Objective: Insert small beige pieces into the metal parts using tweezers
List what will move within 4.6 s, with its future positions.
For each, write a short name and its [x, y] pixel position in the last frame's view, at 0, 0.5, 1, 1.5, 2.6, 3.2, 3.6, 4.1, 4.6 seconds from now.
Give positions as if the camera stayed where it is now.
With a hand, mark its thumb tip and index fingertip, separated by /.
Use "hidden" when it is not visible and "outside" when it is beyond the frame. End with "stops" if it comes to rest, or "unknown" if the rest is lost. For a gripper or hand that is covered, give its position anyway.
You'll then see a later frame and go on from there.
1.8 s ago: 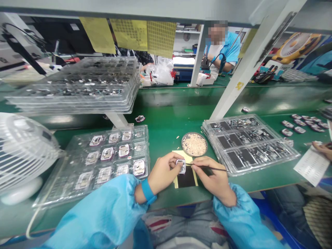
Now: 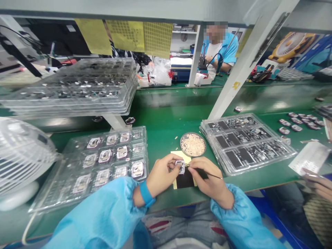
black tweezers: [204, 172] [204, 173] [207, 172] [207, 171] [200, 167] [254, 120] [238, 114] [218, 156] [197, 158]
small dark circuit board: hidden hidden hidden hidden hidden hidden hidden [202, 163] [183, 161]
left hand: [181, 165]/[183, 161] [180, 164]/[182, 161] [184, 171]/[186, 162] [186, 172]/[188, 162] [180, 160]/[183, 155] [184, 164]/[181, 163] [185, 165]/[183, 160] [180, 157]/[185, 156] [184, 168]/[185, 155]
right hand: [192, 170]/[190, 169] [193, 171]/[190, 170] [192, 171]/[192, 168] [194, 170]/[193, 169] [197, 166]/[198, 167] [249, 122]/[246, 122] [235, 122]/[236, 119] [205, 160]/[205, 165] [187, 163]/[188, 168]

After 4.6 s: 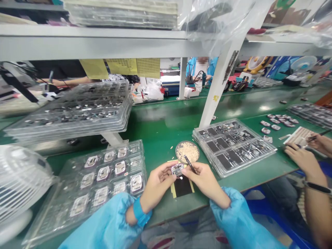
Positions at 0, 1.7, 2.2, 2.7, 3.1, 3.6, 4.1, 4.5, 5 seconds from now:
black tweezers: [191, 165] hidden hidden [191, 161] [187, 166] [187, 162] [198, 158] [202, 159] [202, 160]
purple-rimmed metal casing: [177, 170] hidden hidden [203, 167] [193, 165] [189, 167] [174, 161] [150, 129] [140, 132]
small dark circuit board: [178, 169] hidden hidden hidden hidden [176, 171] [171, 160] hidden hidden

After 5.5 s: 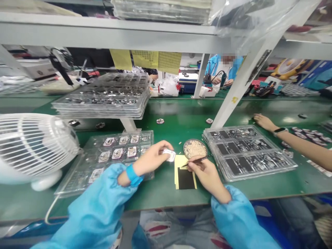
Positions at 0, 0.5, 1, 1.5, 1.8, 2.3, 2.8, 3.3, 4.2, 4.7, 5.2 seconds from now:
black tweezers: [195, 161] [193, 160] [209, 167] [202, 169] [201, 169] [202, 166] [202, 167] [203, 169] [221, 134] [215, 133] [209, 154]
purple-rimmed metal casing: [169, 155] [176, 162] [180, 168] [180, 168] [180, 168] [180, 167] [179, 166] [180, 167] [178, 169] [179, 165] [179, 166]
left hand: [169, 154]/[173, 151] [174, 160]/[180, 155] [184, 166]/[182, 161] [183, 165]/[181, 162] [183, 165]/[181, 162] [184, 163]/[182, 162] [184, 161]/[182, 161] [183, 161]/[182, 161] [186, 165]/[182, 163] [180, 158]/[180, 160] [184, 162]/[181, 161]
right hand: [189, 164]/[190, 163] [186, 163]/[187, 163] [200, 167]/[200, 166] [194, 169]/[191, 167] [193, 169]/[191, 167] [194, 168]/[192, 166] [194, 169]/[193, 169] [195, 170]/[193, 168] [218, 134]/[223, 138] [213, 137]/[219, 136] [201, 156]/[204, 157]

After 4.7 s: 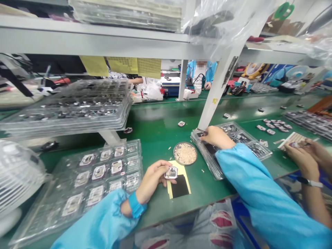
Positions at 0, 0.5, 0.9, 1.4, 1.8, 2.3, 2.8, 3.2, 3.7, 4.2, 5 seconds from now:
black tweezers: [202, 133] [198, 157] [191, 175] [185, 168] [187, 167] [186, 166] [188, 165] [185, 164] [187, 165] [188, 163] [183, 165]
purple-rimmed metal casing: [171, 172] [167, 173] [163, 175] [171, 169] [174, 169] [175, 168] [176, 168] [179, 166] [178, 168] [171, 170] [165, 170]
small dark circuit board: hidden [189, 160] [178, 181] [174, 169] [175, 171] [175, 170] [176, 171] [177, 170] hidden hidden hidden
left hand: [171, 165]/[171, 167] [175, 169]/[173, 168] [176, 169]/[173, 169] [174, 171]/[177, 162] [179, 178]/[178, 163] [178, 176]/[178, 164] [178, 175]/[178, 163] [179, 174]/[180, 164] [178, 174]/[181, 165] [173, 171]/[179, 165] [170, 168]/[174, 165]
right hand: [201, 138]/[206, 136] [190, 160]/[194, 160] [181, 180]/[183, 184] [177, 171]/[181, 180] [179, 171]/[183, 179] [179, 171]/[183, 179] [179, 171]/[183, 175] [177, 170]/[179, 168] [176, 171]/[178, 172] [178, 167]/[180, 163] [179, 165]/[179, 167]

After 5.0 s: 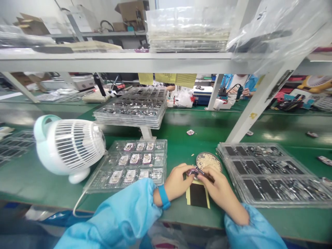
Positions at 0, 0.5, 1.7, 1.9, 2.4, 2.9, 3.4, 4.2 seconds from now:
black tweezers: [206, 175] [223, 170] [207, 173] [207, 175] [207, 177] [209, 179] [206, 177] [271, 145]
purple-rimmed metal casing: [193, 172] hidden [173, 133] stops
purple-rimmed metal casing: [190, 132] [190, 132] [186, 173] [186, 173] [185, 174] [186, 174] [187, 175] [196, 173]
left hand: [193, 174]/[197, 172] [189, 132]/[185, 129] [187, 176]/[192, 175] [186, 176]/[192, 175] [186, 177]/[192, 175] [184, 178]/[192, 175] [186, 177]/[193, 175] [198, 176]/[196, 174]
right hand: [202, 173]/[202, 175] [218, 166]/[213, 169] [197, 175]/[199, 176] [201, 175]/[202, 175] [198, 178]/[196, 177] [200, 180]/[199, 178] [198, 179]/[197, 178] [262, 148]/[264, 145]

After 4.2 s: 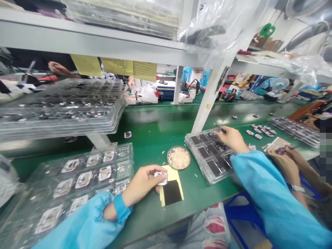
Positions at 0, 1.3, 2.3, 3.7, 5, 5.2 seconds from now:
black tweezers: [222, 130] [179, 168] [177, 169] [181, 165] [194, 171] [187, 171]
purple-rimmed metal casing: [161, 178] [168, 173] [169, 174] [167, 174] [142, 133] [142, 133]
purple-rimmed metal casing: [184, 125] [184, 125] [184, 125] [184, 125] [184, 131] [164, 163]
left hand: [168, 175]/[167, 173] [169, 180]/[169, 165] [169, 177]/[172, 173] [164, 175]/[168, 171] [181, 138]/[179, 136] [168, 161]/[169, 161]
right hand: [217, 133]/[217, 131] [171, 172]/[174, 179] [166, 175]/[173, 178] [176, 165]/[176, 168] [190, 174]/[187, 174] [181, 174]/[181, 172]

